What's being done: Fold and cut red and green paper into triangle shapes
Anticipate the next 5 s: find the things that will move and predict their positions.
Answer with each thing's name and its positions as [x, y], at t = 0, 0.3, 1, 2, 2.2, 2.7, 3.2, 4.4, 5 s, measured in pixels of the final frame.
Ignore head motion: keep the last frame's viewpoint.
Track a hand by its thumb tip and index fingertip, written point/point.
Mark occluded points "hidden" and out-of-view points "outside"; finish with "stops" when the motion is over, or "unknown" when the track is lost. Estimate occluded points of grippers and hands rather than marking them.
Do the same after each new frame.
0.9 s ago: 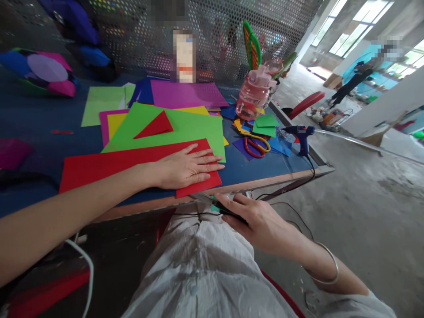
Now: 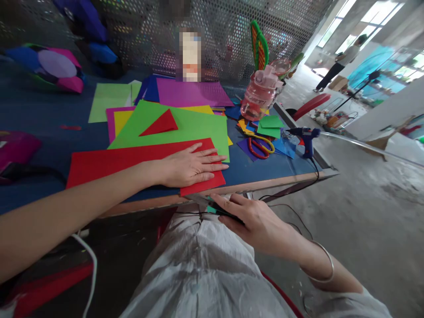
long red paper strip: [140, 157] [140, 157] [140, 157] [140, 157] [140, 157] [140, 157] [140, 157] [140, 157] [155, 144]
black and green utility knife: [213, 208] [213, 207] [212, 218] [261, 139] stops
small red paper offcut: hidden hidden hidden [212, 160] [207, 157] [266, 119] [268, 119] stops
folded red paper triangle: [201, 185] [201, 185] [201, 185] [197, 168] [193, 167] [198, 158] [198, 158] [176, 121] [158, 102]
left hand: [212, 176]/[227, 168] [212, 176]/[227, 168] [212, 176]/[227, 168] [205, 172]/[198, 154] [199, 158]/[197, 148] [196, 130]/[189, 130] [198, 137]/[192, 138] [175, 126]/[167, 133] [164, 139]/[159, 127]
right hand: [219, 216]/[207, 194] [217, 216]/[206, 194] [222, 227]/[208, 203] [216, 163]/[212, 151] [209, 168]/[204, 148] [282, 118]/[279, 118] [270, 114]/[277, 110] [195, 122]/[191, 119] [205, 145]/[205, 136]

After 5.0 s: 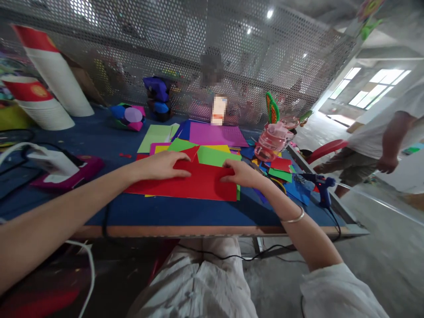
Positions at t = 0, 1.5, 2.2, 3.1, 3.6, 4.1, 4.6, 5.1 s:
long red paper strip: [185, 182] [208, 185] [202, 143] [189, 175] [195, 184] [197, 179] [191, 173] [185, 172]
left hand: [189, 173]/[187, 162] [186, 131]/[184, 135] unknown
right hand: [221, 181]/[222, 173] [243, 233]/[236, 204] [201, 191]/[185, 183] [231, 205]/[216, 202] [233, 221]/[220, 214] [236, 213]/[224, 208] [227, 199]/[224, 200] [219, 187]/[225, 197]

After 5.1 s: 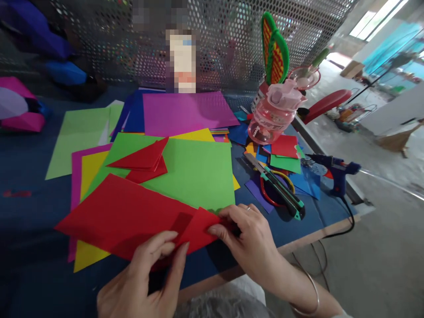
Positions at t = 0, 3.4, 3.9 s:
long red paper strip: [136, 221] [163, 214] [161, 215]
left hand: [179, 248]/[174, 235] [209, 284]/[210, 230] [209, 284]/[211, 232]
right hand: [206, 223]/[218, 228] [238, 220]/[230, 198] [237, 219]/[232, 196]

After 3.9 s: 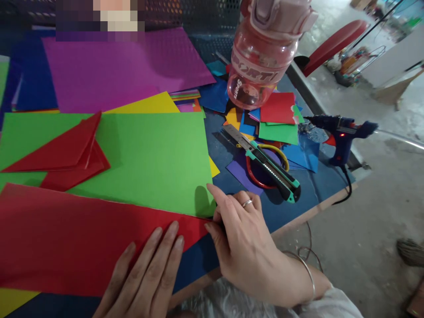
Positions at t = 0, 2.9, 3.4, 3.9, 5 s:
long red paper strip: [86, 245] [85, 233] [74, 236] [84, 232] [87, 233]
right hand: [215, 218]/[207, 189] [202, 231]/[216, 246] [203, 233]/[216, 248] [202, 233]/[217, 245] [237, 243]/[211, 236]

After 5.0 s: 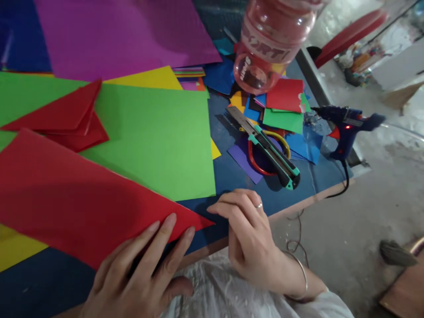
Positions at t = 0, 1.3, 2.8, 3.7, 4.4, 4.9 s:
long red paper strip: [83, 199] [88, 205] [82, 213] [61, 203] [73, 204] [88, 213]
left hand: [188, 275]/[188, 232] [188, 275]/[188, 233] outside/[95, 287] [138, 317]/[146, 276] unknown
right hand: [233, 222]/[208, 213] [215, 246]/[192, 240] [218, 244]/[192, 242] [132, 287]/[136, 266] [212, 238]/[204, 235] [224, 246]/[203, 235]

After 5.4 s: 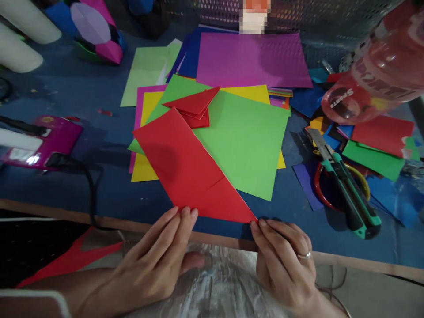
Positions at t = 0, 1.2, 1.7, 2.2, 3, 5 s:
long red paper strip: [189, 170] [174, 155] [182, 157] [190, 164] [188, 171] [178, 159]
left hand: [201, 253]/[195, 218] [190, 253]/[193, 235] unknown
right hand: [264, 240]/[249, 227] [205, 236]/[204, 221] [266, 240]/[254, 222] [277, 253]/[251, 225] [246, 257]/[228, 233] [257, 250]/[238, 225]

